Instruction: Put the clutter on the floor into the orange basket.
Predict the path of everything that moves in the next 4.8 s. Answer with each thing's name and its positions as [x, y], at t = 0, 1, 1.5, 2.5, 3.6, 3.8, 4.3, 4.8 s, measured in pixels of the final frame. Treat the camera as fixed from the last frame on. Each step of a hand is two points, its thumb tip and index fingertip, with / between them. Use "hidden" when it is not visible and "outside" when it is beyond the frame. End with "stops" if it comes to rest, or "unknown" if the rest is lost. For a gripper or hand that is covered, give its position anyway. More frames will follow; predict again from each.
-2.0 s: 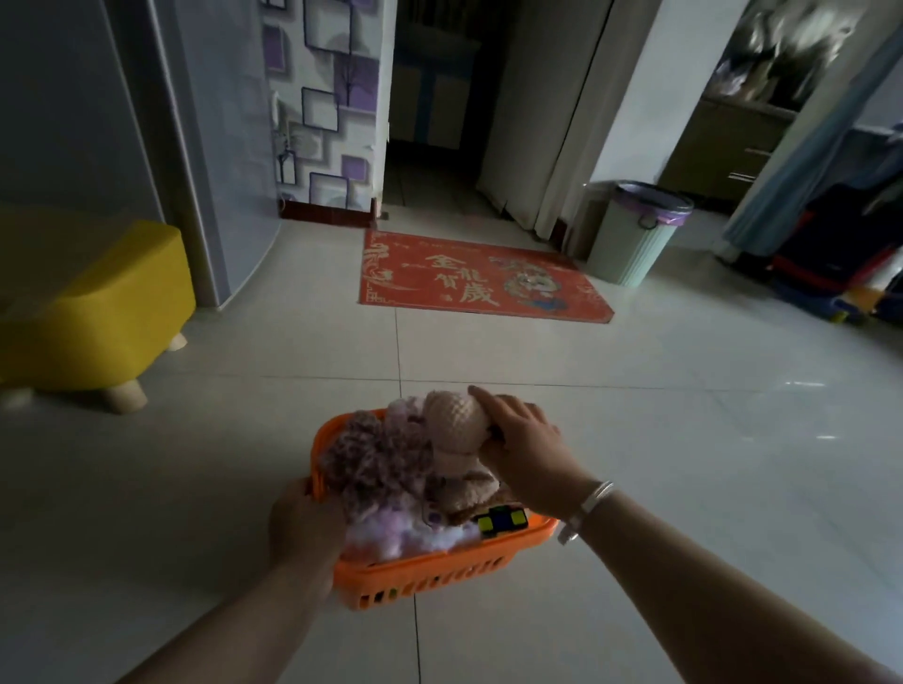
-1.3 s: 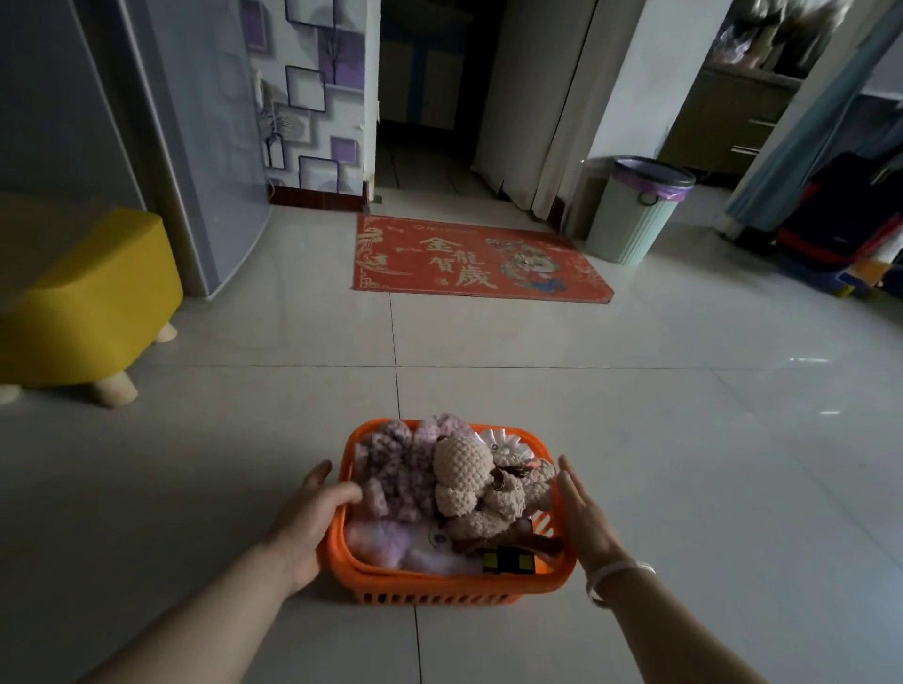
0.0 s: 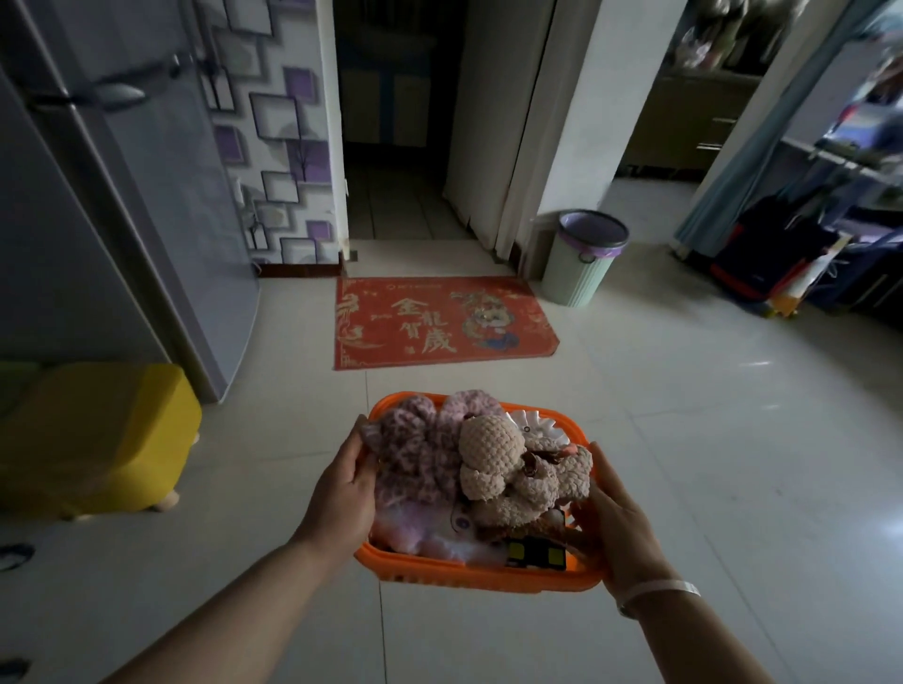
orange plastic basket: [483, 501] outside outside outside outside hidden hidden hidden
beige crocheted toy: [491, 454] outside outside outside hidden hidden hidden hidden
left hand: [375, 436]/[370, 404] outside outside outside outside unknown

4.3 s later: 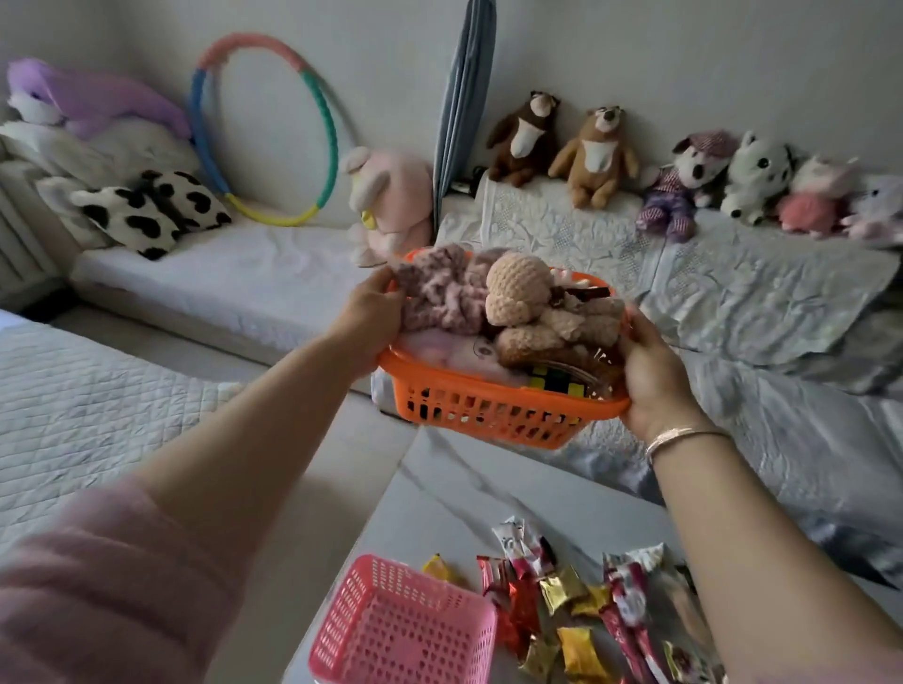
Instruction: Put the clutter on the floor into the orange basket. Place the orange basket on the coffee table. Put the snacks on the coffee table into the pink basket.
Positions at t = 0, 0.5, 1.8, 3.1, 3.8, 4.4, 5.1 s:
orange plastic basket: [501, 364] [489, 421] [462, 452] stops
beige crocheted toy: [518, 289] [498, 389] [470, 430] stops
pink plastic basket: [405, 628] [405, 628] [405, 628] [511, 632] [528, 630] [497, 635] outside
left hand: [401, 286]/[424, 270] [435, 374]/[440, 360] [430, 455]/[418, 423] [444, 606]/[448, 585] [470, 592]/[475, 604] [453, 600]/[448, 597] [579, 641]/[589, 649]
right hand: [606, 319]/[598, 303] [548, 408]/[557, 391] [509, 468]/[520, 451] outside/[599, 652] outside outside outside/[736, 671]

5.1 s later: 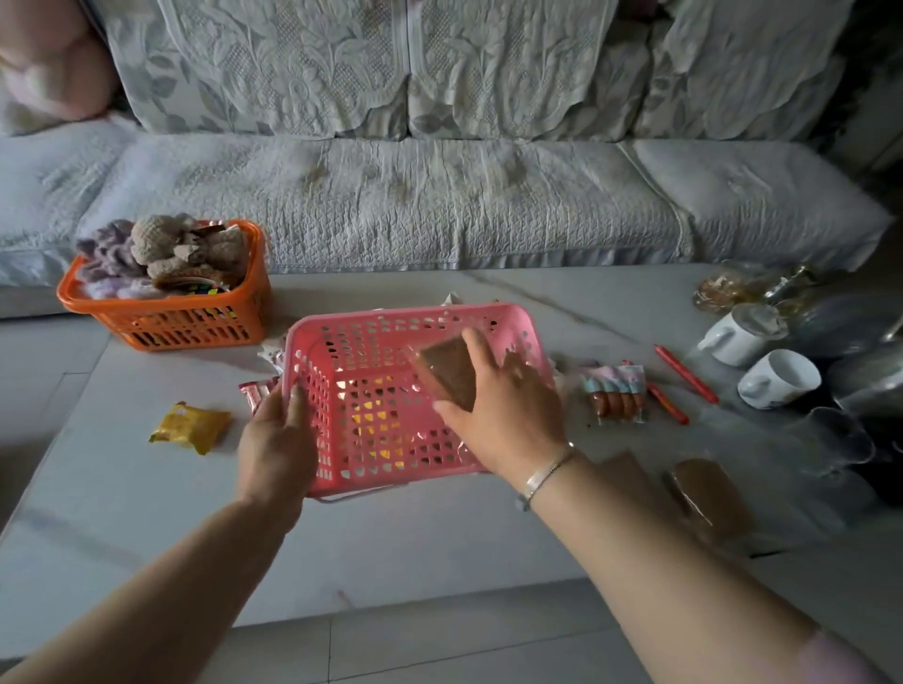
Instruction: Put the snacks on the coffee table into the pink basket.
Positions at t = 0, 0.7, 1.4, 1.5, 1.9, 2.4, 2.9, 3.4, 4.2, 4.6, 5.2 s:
pink plastic basket: [412, 398] [477, 393] [475, 400] [469, 398] [459, 404] [554, 426] [549, 415] [525, 396] [568, 370] [536, 335] [480, 310]
wrapped brown bread slice: [449, 369] [522, 405] [520, 413] [514, 412] [504, 418] hidden hidden hidden hidden hidden hidden
wrapped brown bread slice: [631, 477] [631, 477] [618, 479] [619, 474] [643, 406] [567, 424] [595, 420] [577, 400] hidden hidden hidden
wrapped brown bread slice: [710, 498] [710, 498] [710, 498] [710, 498] [710, 498] [710, 498] [710, 498] [694, 474] [594, 358] [573, 323] [527, 295]
left hand: [297, 380]/[317, 384] [383, 375]/[391, 370] [385, 375]/[395, 374] [376, 375]/[386, 376] [365, 381]/[372, 383] [451, 394]/[463, 393] [462, 389]/[467, 389] [452, 370]/[451, 371] [479, 346]/[483, 348] [447, 312]/[458, 318] [410, 299]/[411, 307]
right hand: [437, 396]/[469, 321] [650, 381]/[651, 358] [601, 507]/[607, 455] [607, 517]/[616, 463] [627, 418]/[656, 373] [557, 416]/[580, 385] [720, 420]/[717, 396] [676, 494]/[689, 450] [569, 356]/[589, 324] [573, 299]/[587, 269] [576, 392]/[608, 358]

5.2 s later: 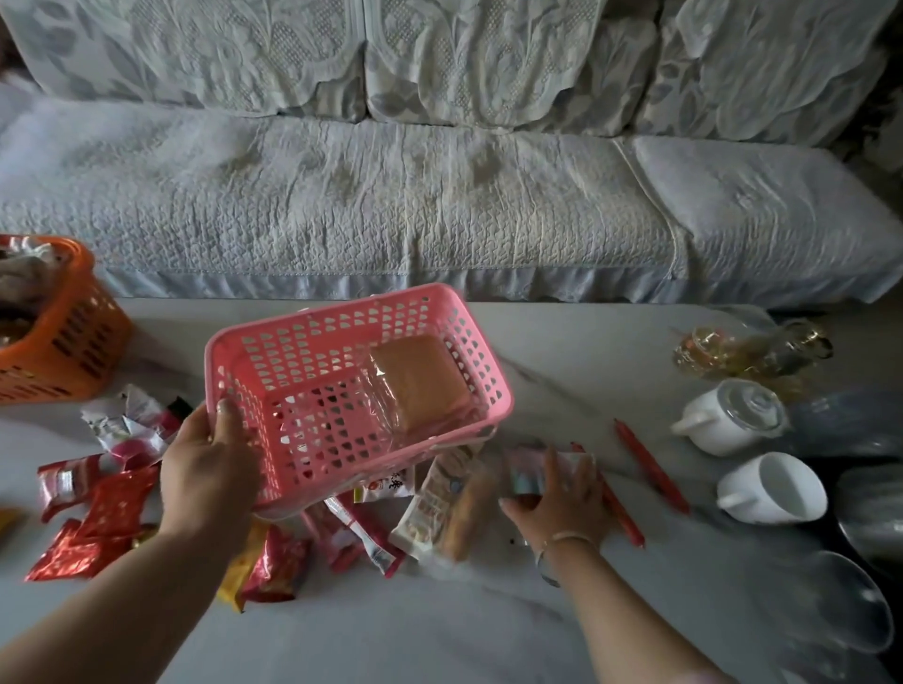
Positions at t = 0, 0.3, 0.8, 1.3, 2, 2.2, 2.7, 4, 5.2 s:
pink plastic basket: [356, 395] [353, 396] [359, 398] [417, 426] [432, 425] [425, 418] [427, 424] [472, 426] [480, 425]
wrapped brown bread slice: [419, 382] [415, 382] [420, 388] [460, 398] [480, 425] [478, 416] [482, 424] [524, 428] [535, 435]
pack of mini sausages: [543, 475] [540, 479] [578, 424] [348, 439] [378, 449] [381, 441] [386, 449] [429, 447] [434, 448]
red sausage stick: [618, 511] [618, 511] [618, 511] [618, 511] [618, 511] [618, 511] [578, 462] [446, 381] [450, 378]
red sausage stick: [652, 465] [652, 465] [652, 465] [652, 465] [652, 465] [652, 465] [652, 465] hidden [461, 341]
left hand: [228, 393]/[248, 393] [232, 397]/[245, 393] [239, 394]/[249, 389] [284, 397]/[301, 386] [305, 400]/[327, 410] [305, 390]/[323, 395] [310, 399]/[321, 401] [357, 396]/[377, 406] [363, 398]/[380, 402]
right hand: [502, 490]/[551, 442] [517, 489]/[537, 450] [541, 431]/[577, 393] [363, 468]/[320, 416] [485, 341]/[474, 286] [611, 378]/[614, 341] [584, 460]/[574, 444] [643, 410]/[620, 378] [509, 347]/[479, 332]

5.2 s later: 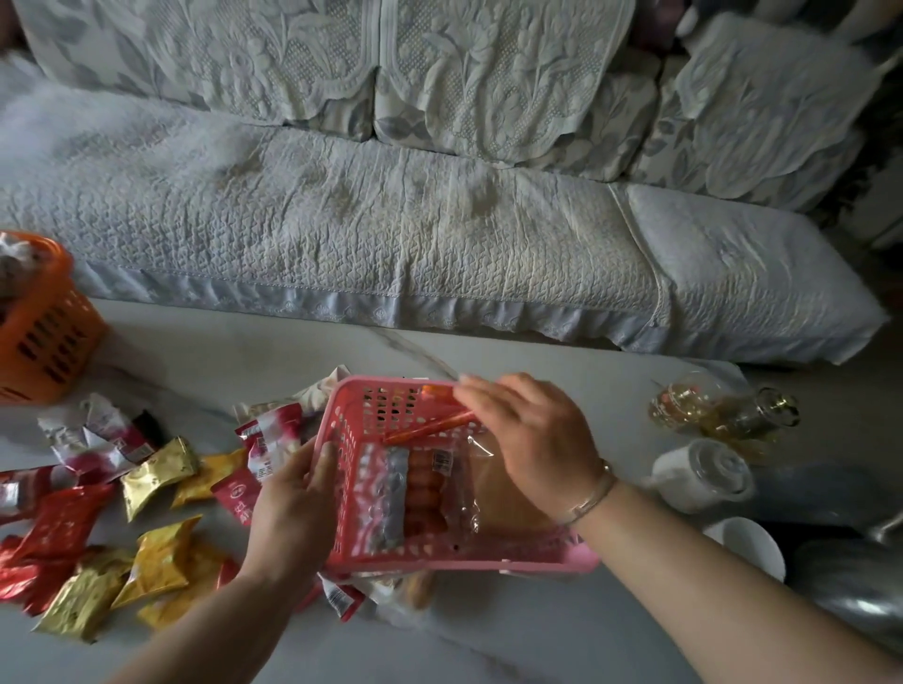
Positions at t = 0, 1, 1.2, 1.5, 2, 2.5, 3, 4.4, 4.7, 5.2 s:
pink plastic basket: [451, 475] [351, 500] [299, 485] [206, 463] [156, 482] [199, 479] [253, 503] [191, 477] [208, 474] [255, 481]
wrapped brown bread slice: [505, 494] [406, 513] [367, 483] [281, 455] [239, 472] [273, 476] [310, 497] [260, 465] [279, 464] [330, 454]
pack of mini sausages: [404, 496] [303, 524] [249, 514] [151, 503] [105, 521] [143, 519] [227, 491] [160, 510] [181, 504] [216, 493]
red sausage stick: [426, 427] [260, 473] [198, 467] [84, 457] [50, 474] [72, 470] [131, 479] [89, 456] [113, 450] [171, 446]
red sausage stick: [440, 392] [253, 462] [176, 456] [64, 446] [44, 463] [45, 459] [88, 474] [74, 445] [100, 440] [137, 439]
bread stick in clear wrapper: [418, 590] [418, 590] [418, 590] [418, 590] [426, 549] [275, 416] [113, 536] [46, 535] [74, 525] [114, 535]
long white snack packet: [382, 588] [382, 588] [382, 588] [382, 588] [382, 588] [382, 588] hidden [408, 513] [395, 434] [139, 502]
left hand: [335, 438]/[353, 443] [220, 456]/[246, 470] [155, 449]/[182, 462] [33, 443]/[63, 448] outside/[5, 468] [40, 460]/[68, 464] [96, 481]/[117, 470] [4, 471]/[42, 460] [31, 462]/[70, 455] [91, 462]/[117, 463]
right hand: [488, 400]/[459, 382] [406, 436]/[368, 419] [439, 398]/[415, 352] [460, 490]/[484, 443] [422, 559]/[442, 516] [329, 458]/[305, 391] [141, 518]/[143, 479] [440, 501]/[441, 483] [450, 452]/[454, 394] [231, 490]/[210, 447]

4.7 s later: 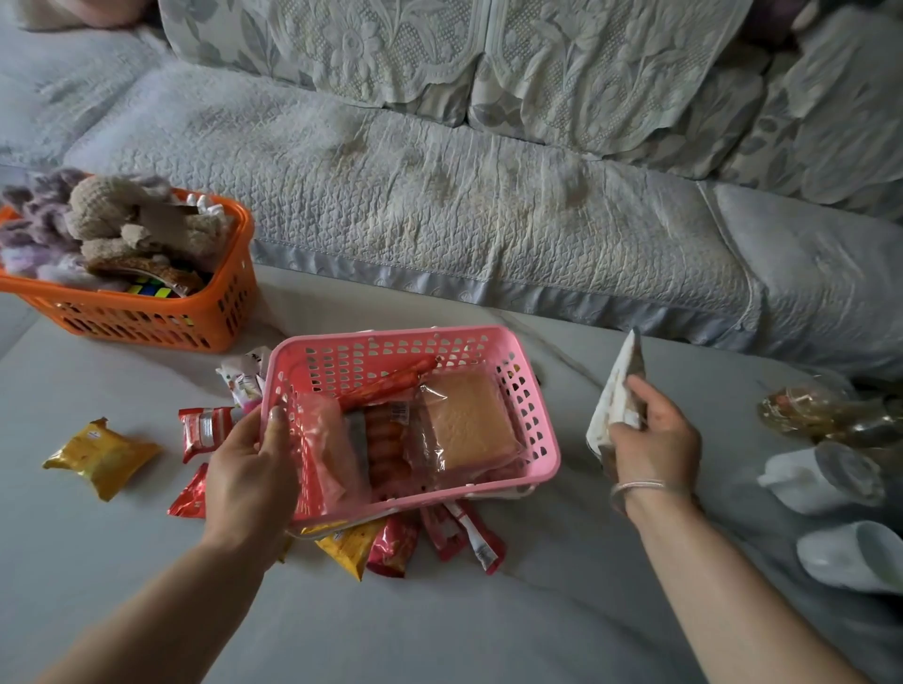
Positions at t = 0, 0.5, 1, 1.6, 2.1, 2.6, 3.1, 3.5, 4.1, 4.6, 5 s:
pink plastic basket: [406, 423] [460, 432] [465, 447] [323, 401] [283, 414] [292, 421] [317, 424] [330, 423] [299, 370] [282, 362] [264, 376]
wrapped brown bread slice: [467, 420] [529, 414] [520, 440] [391, 391] [355, 401] [361, 407] [381, 409] [387, 408] [357, 352] [345, 338] [335, 348]
pack of mini sausages: [385, 447] [417, 440] [449, 433] [312, 423] [275, 436] [284, 443] [301, 441] [319, 410] [301, 372] [287, 362] [274, 374]
red sausage stick: [381, 389] [451, 388] [440, 406] [305, 372] [267, 384] [274, 392] [290, 392] [308, 388] [282, 339] [268, 328] [256, 339]
red sausage stick: [397, 377] [458, 375] [449, 391] [315, 353] [278, 365] [285, 372] [303, 371] [313, 369] [285, 323] [271, 312] [261, 323]
bread stick in clear wrapper: [330, 451] [384, 462] [372, 483] [230, 455] [193, 465] [211, 476] [218, 481] [187, 489] [202, 432] [209, 415] [189, 432]
long white snack packet: [617, 399] [431, 431] [387, 431] [263, 424] [226, 437] [238, 447] [255, 452] [241, 457] [234, 411] [227, 399] [209, 411]
bread stick in clear wrapper: hidden hidden hidden [502, 434] [486, 410] [489, 413] [467, 334] [281, 427] [268, 386] [257, 374] [241, 386]
long white snack packet: [465, 354] [465, 354] [465, 354] [465, 354] [465, 354] [465, 354] [465, 354] [465, 354] [465, 354] [452, 349] [443, 344]
left hand: [281, 396]/[295, 394] [330, 401]/[351, 404] [328, 420]/[351, 416] [174, 393]/[201, 397] [133, 408]/[160, 421] [140, 421]/[158, 416] [161, 425]/[188, 420] [173, 428]/[202, 428] [142, 379]/[179, 383] [134, 377]/[162, 374] [112, 394]/[127, 390]
right hand: [616, 426]/[621, 372] [445, 437]/[420, 398] [392, 466]/[402, 420] [517, 452]/[510, 396] [491, 448]/[495, 399] [500, 422]/[494, 393] [480, 377]/[474, 310] [275, 465]/[293, 401] [485, 332]/[475, 295] [446, 368]/[431, 359] [476, 358]/[460, 347]

